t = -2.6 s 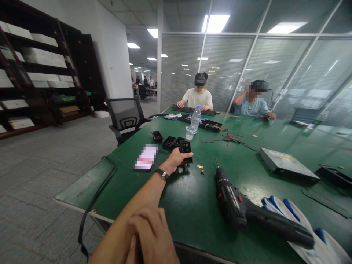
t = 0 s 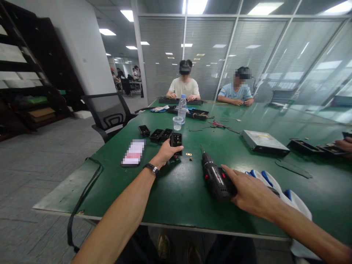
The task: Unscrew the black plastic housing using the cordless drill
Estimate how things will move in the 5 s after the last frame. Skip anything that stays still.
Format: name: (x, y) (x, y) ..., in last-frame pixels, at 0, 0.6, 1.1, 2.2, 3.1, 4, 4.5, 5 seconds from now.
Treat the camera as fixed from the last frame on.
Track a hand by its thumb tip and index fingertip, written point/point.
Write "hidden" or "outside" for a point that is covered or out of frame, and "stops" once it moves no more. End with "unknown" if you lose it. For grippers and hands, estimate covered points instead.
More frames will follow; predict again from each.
black cordless drill: (227, 183) (226, 151) (227, 155) (229, 156) (224, 161) (225, 160) stops
left hand: (184, 148)/(179, 143) (180, 143)/(173, 138) (181, 143)/(174, 138) (184, 145)/(178, 138) (185, 145)/(179, 140) stops
right hand: (236, 192)/(222, 167) (214, 160)/(217, 166) (216, 160)/(211, 159) (217, 160)/(214, 159) (215, 165)/(211, 165) (216, 165)/(214, 167) (216, 166)/(217, 169) (216, 163)/(214, 165)

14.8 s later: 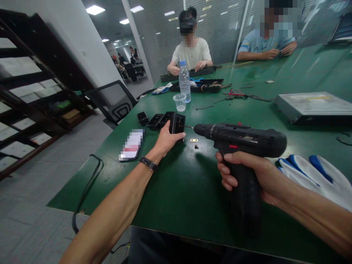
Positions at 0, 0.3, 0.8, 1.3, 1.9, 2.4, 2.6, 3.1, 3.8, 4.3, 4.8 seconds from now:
black cordless drill: (242, 150) (242, 149) (242, 149) (242, 149) (244, 149) (245, 145) (247, 142) (239, 146) (237, 146) (240, 145) (238, 148)
right hand: (223, 157)/(221, 161) (223, 157)/(221, 161) (223, 156)/(221, 161) (224, 157)/(216, 158) (225, 155)/(215, 156) (228, 153)/(219, 156) (232, 149)/(220, 154) (228, 153)/(216, 157) (228, 152)/(217, 156) (228, 151)/(218, 154) (229, 151)/(219, 153)

